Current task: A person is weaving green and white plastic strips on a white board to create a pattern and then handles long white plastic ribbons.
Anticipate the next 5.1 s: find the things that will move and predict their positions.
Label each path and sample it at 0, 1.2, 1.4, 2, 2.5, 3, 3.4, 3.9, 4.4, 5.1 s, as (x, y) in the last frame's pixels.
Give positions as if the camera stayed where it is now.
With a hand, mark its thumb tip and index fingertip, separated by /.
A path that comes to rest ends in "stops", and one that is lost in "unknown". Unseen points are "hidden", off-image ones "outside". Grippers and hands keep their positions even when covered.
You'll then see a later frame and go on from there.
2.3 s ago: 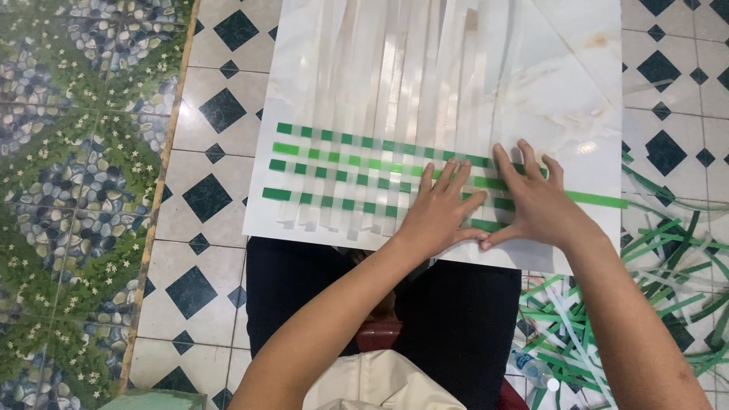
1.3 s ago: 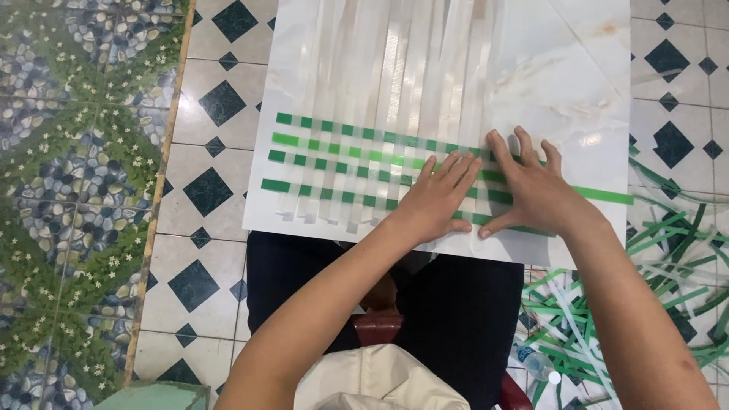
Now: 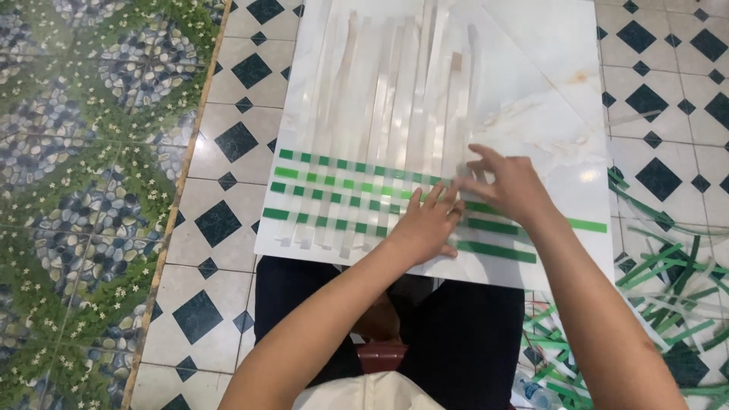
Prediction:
left hand: (455, 255)/(460, 207) (453, 254)/(460, 202) (453, 254)/(460, 203) (451, 255)/(459, 202) (452, 254)/(459, 203) (459, 249)/(463, 197) (434, 163)/(427, 129) (433, 163)/(425, 132) (439, 169)/(425, 132) (446, 250)/(449, 189)
right hand: (453, 188)/(469, 150) (435, 134)/(467, 105) (431, 133)/(465, 106) (447, 133)/(450, 109) (440, 138)/(449, 109) (433, 131)/(451, 106) (443, 133)/(452, 107) (442, 133)/(452, 107) (444, 125)/(456, 104) (467, 274)/(468, 182)

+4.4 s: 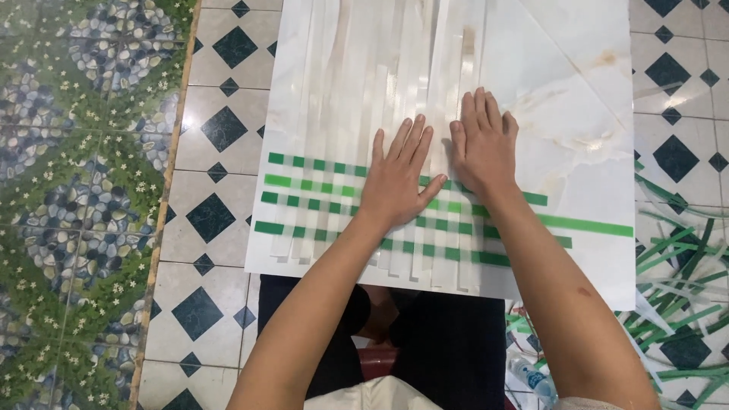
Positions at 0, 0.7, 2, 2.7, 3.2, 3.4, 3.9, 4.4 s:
long translucent white plastic strip: (572, 59) (572, 59) (572, 59) (572, 59) (572, 59) (572, 59) (572, 59) (664, 104)
left hand: (447, 176)/(431, 130) (455, 269)/(458, 199) (434, 276)/(434, 196) (440, 270)/(433, 206) (442, 261)/(437, 201) (443, 258)/(439, 198) stops
right hand: (452, 122)/(465, 95) (477, 292)/(480, 192) (471, 291)/(494, 186) (451, 286)/(463, 194) (450, 267)/(466, 190) (455, 253)/(468, 186) (643, 123)/(673, 119) (687, 185)/(684, 182)

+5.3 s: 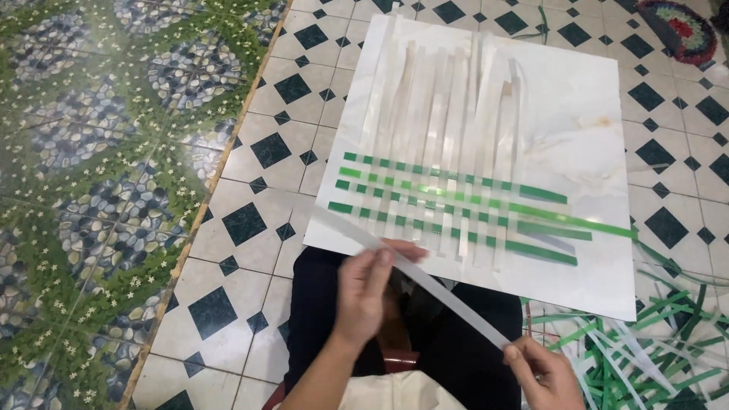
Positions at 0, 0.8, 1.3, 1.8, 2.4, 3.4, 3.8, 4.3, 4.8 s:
long translucent white plastic strip: (393, 257) (477, 308) (449, 307) (443, 322) (438, 337) (431, 351) (427, 350) (423, 350) (417, 353)
left hand: (390, 255)/(419, 248) (367, 263)/(374, 253) (355, 257)/(364, 294) (394, 261)/(386, 294) (442, 296)/(406, 319) (432, 286)/(426, 288) (441, 299)/(447, 291) (435, 302)/(446, 296) (441, 311)/(450, 307)
right hand: (509, 350)/(512, 369) (609, 327)/(585, 308) (577, 312)/(547, 344) (517, 311)/(524, 348) (477, 316)/(497, 349) (480, 310)/(466, 313) (454, 323)/(451, 348) (473, 319)/(465, 349) (463, 325)/(457, 355)

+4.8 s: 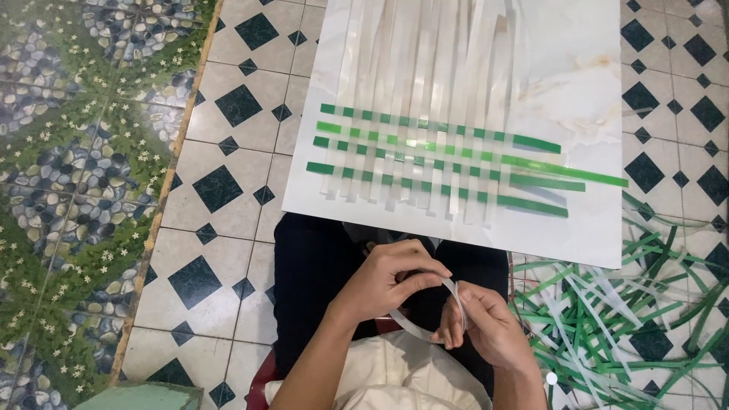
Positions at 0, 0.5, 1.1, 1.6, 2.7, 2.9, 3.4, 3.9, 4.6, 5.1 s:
long translucent white plastic strip: (418, 331) (418, 331) (417, 323) (425, 316) (425, 330) (429, 328) (430, 326) stops
left hand: (439, 279)/(448, 274) (439, 282)/(444, 278) (438, 290)/(443, 285) (434, 272)/(448, 259) (449, 282)/(448, 283) (447, 284)/(450, 281) (453, 297)/(457, 294) (442, 279)/(451, 274) (448, 294)/(458, 286) (450, 293)/(459, 280)
right hand: (462, 290)/(455, 321) (451, 289)/(446, 316) (445, 290)/(442, 321) (467, 284)/(465, 310) (460, 286)/(458, 312) (471, 284)/(468, 310) (465, 290)/(464, 320) (481, 284)/(481, 311) (466, 292)/(468, 322) (466, 287)/(465, 314)

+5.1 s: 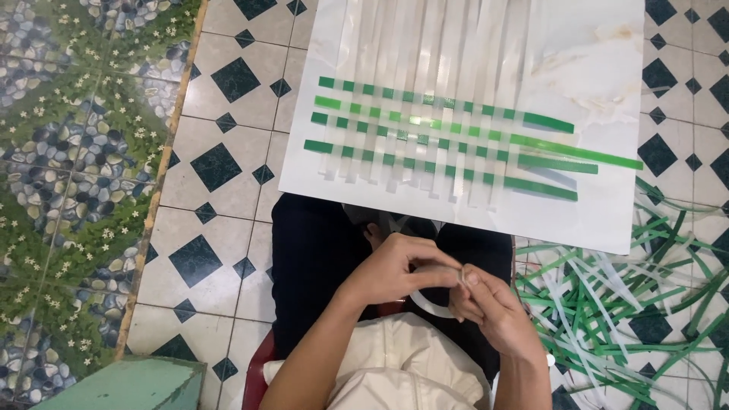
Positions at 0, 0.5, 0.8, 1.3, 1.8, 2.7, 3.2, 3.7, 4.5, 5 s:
long translucent white plastic strip: (433, 309) (433, 312) (434, 314) (438, 311) (438, 315) (445, 310) (434, 315) (432, 317) (471, 229) (440, 268)
left hand: (453, 280)/(463, 267) (451, 285)/(458, 277) (456, 291)/(459, 282) (456, 275)/(462, 268) (462, 286)/(464, 278) (454, 277)/(463, 264) (453, 285)/(455, 278) (457, 289)/(458, 283) (458, 259)/(462, 245) (445, 237)/(447, 243)
right hand: (470, 273)/(468, 302) (463, 279)/(465, 310) (459, 278)/(464, 310) (475, 275)/(473, 302) (465, 278)/(467, 308) (482, 279)/(482, 308) (468, 282)/(466, 311) (464, 281)/(465, 311) (522, 264)/(499, 273) (541, 265)/(522, 286)

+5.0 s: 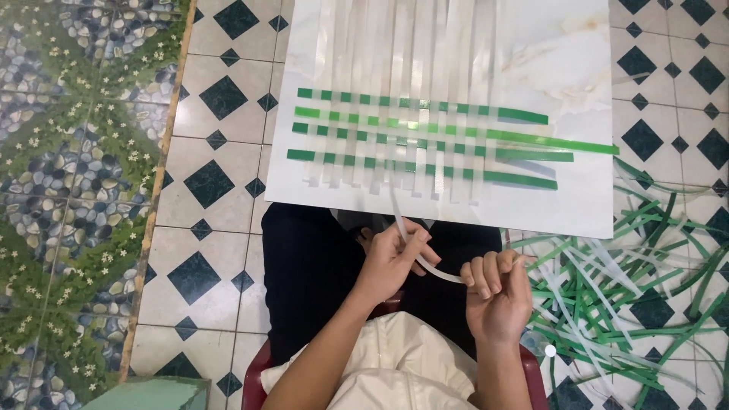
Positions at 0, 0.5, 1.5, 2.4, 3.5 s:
long translucent white plastic strip: (424, 263) (396, 224) (418, 272) (483, 340) (420, 322)
left hand: (426, 232)/(430, 239) (419, 227)/(426, 233) (336, 226)/(367, 221) (373, 229)/(399, 290) (346, 256)/(361, 289)
right hand: (520, 253)/(503, 274) (523, 254)/(505, 277) (507, 310)/(498, 262) (630, 325)/(604, 345) (511, 253)/(486, 280)

